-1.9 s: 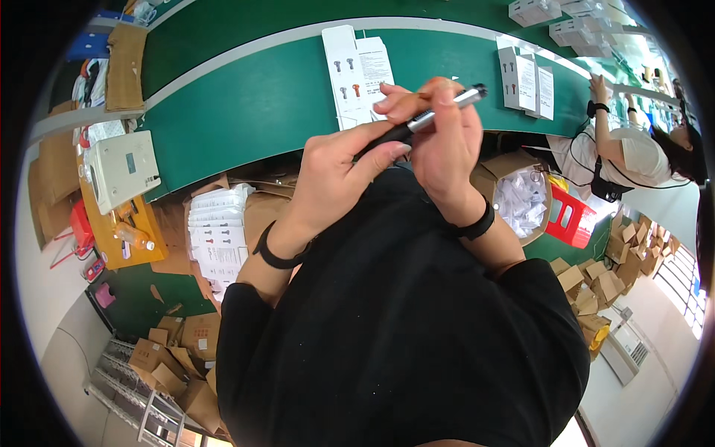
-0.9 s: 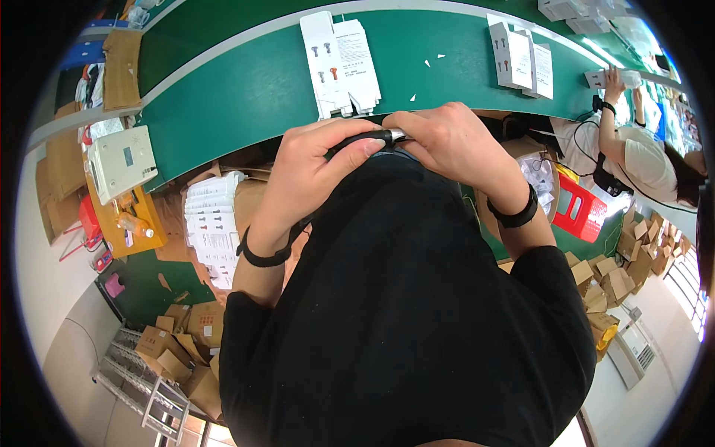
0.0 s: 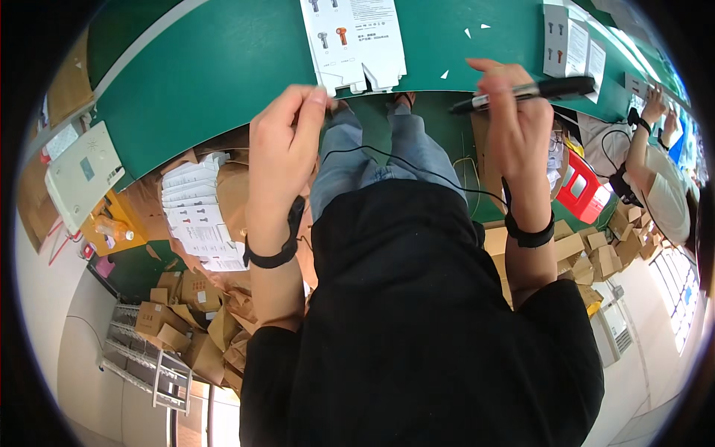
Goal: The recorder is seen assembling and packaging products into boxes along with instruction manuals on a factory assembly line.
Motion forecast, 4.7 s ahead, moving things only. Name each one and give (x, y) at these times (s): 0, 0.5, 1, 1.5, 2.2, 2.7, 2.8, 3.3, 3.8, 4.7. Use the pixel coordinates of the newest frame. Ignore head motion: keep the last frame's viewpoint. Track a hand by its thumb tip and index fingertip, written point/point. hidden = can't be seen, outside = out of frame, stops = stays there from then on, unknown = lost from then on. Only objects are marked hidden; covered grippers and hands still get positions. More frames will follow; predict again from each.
black and silver marker pen: (503, 97) (423, 157) (435, 138) (471, 159) (440, 129) (436, 122) (444, 123) (435, 117) (431, 96) (452, 179)
black marker cap: (566, 86) (443, 139) (453, 122) (469, 174) hidden hidden hidden hidden (413, 115) (469, 152)
left hand: (320, 99)/(323, 104) (345, 169)/(330, 176) (351, 143)/(342, 153) (339, 202)/(335, 210) (351, 165)/(350, 153) (370, 153)/(365, 132) (368, 152)/(364, 133) (330, 174)/(329, 164) (326, 98)/(326, 113) (328, 179)/(321, 192)
right hand: (482, 77)/(470, 65) (423, 159)/(423, 144) (441, 136)/(439, 131) (450, 153)/(461, 143) (437, 149)/(423, 123) (438, 151)/(426, 123) (441, 151)/(431, 122) (442, 125)/(431, 107) (429, 104)/(431, 99) (445, 162)/(453, 164)

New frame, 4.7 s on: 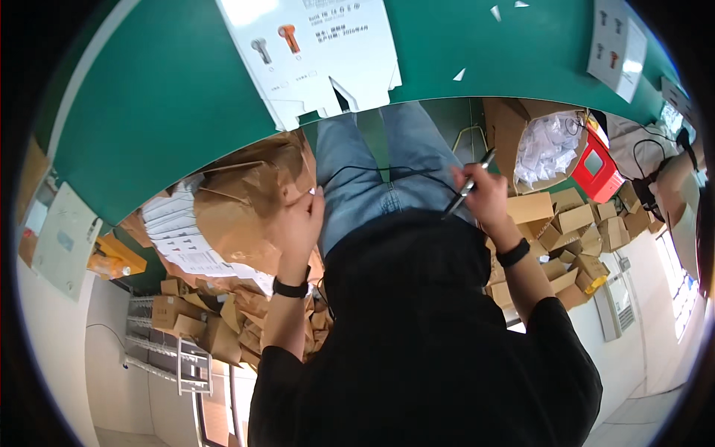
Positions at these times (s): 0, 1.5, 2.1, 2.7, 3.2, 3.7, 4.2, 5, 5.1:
black and silver marker pen: (465, 191) (358, 13) (333, 109) (330, 112) (337, 0) (338, 110) (353, 46) outside (369, 29)
black marker cap: (487, 158) (413, 8) (383, 134) (396, 72) (406, 26) (376, 153) (417, 107) (441, 25) (445, 71)
flat white fan box: (318, 45) (318, 45) (357, 9) (312, 11) (135, 107) (135, 107) hidden hidden hidden
flat white fan box: hidden hidden hidden hidden (279, 1) (270, 16) (140, 119) hidden hidden
flat white fan box: hidden hidden hidden hidden hidden hidden (282, 10) (168, 104) (157, 90)
left hand: (318, 193)/(312, 205) (299, 52)/(237, 17) (281, 40)/(242, 21) (252, 53)/(217, 42) (208, 75)/(202, 83) (263, 52)/(243, 78) (255, 49)/(244, 61) (142, 133)/(135, 135) (189, 97)/(179, 98)
right hand: (457, 169)/(466, 172) (310, 22)/(346, 6) (299, 103)/(309, 81) (302, 122)/(327, 86) (293, 7)/outside (295, 92)/(313, 73) (295, 32)/(314, 18) outside (314, 19)/(332, 18)

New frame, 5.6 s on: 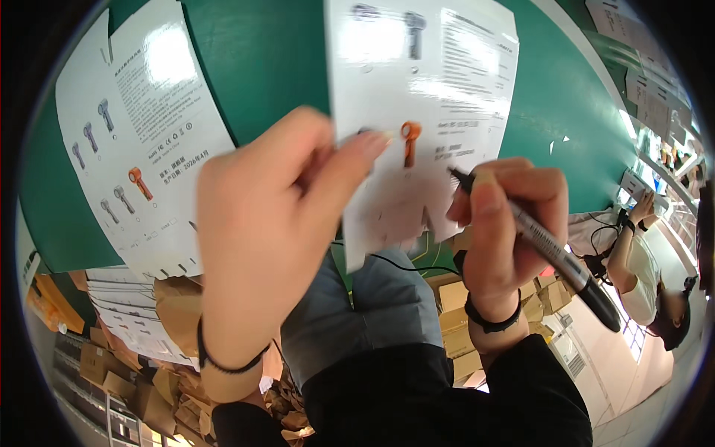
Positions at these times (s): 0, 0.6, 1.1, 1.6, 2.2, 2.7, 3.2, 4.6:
black and silver marker pen: (531, 230) (480, 267) (532, 176) (454, 267) (533, 147) (441, 232) (510, 153) (568, 227)
black marker cap: (600, 305) (553, 344) (605, 265) (525, 330) (614, 219) (507, 284) (588, 229) (589, 303)
flat white fan box: (422, 112) (140, 156) (140, 156) (140, 156) hidden hidden hidden hidden
flat white fan box: hidden (432, 106) (257, 145) (165, 169) (165, 169) (165, 169) hidden hidden
flat white fan box: hidden hidden (431, 108) (431, 108) (162, 157) (126, 156) hidden hidden
flat white fan box: hidden hidden hidden hidden (423, 118) (423, 118) (163, 156) (140, 153)
flat white fan box: hidden hidden hidden hidden hidden hidden (401, 107) (418, 106)
left hand: (353, 150)/(306, 177) (372, 120)/(323, 132) (180, 182)/(170, 204) (360, 144)/(315, 154) (118, 229)/(126, 242) (370, 131)/(323, 140) (120, 210)/(117, 223) (362, 168)/(318, 185)
right hand: (468, 184)/(491, 180) (410, 202)/(431, 203) (471, 128)/(488, 130) (401, 214)/(425, 215) (457, 115)/(466, 115) (390, 205)/(406, 199) (430, 103)/(447, 104) (542, 168)/(541, 153)

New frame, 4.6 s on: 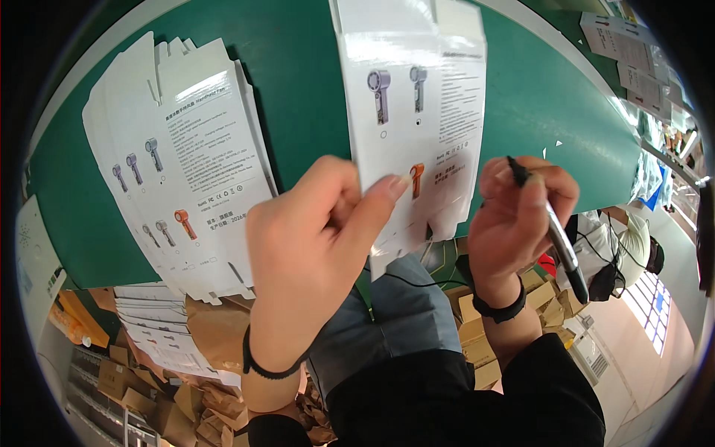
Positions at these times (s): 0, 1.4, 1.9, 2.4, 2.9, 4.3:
black and silver marker pen: (551, 220) (500, 155) (466, 247) (514, 338) hidden (62, 190)
black marker cap: (578, 285) (576, 204) (531, 285) (485, 378) hidden (81, 211)
flat white fan box: (416, 134) (194, 160) (194, 160) hidden hidden hidden
left hand: (374, 188)/(340, 204) (113, 276)/(111, 272) (353, 271)/(339, 268) (511, 396)/(470, 396) unknown
right hand: (522, 174)/(521, 160) (430, 130)/(443, 129) (411, 222)/(421, 211) (483, 303)/(508, 289) unknown

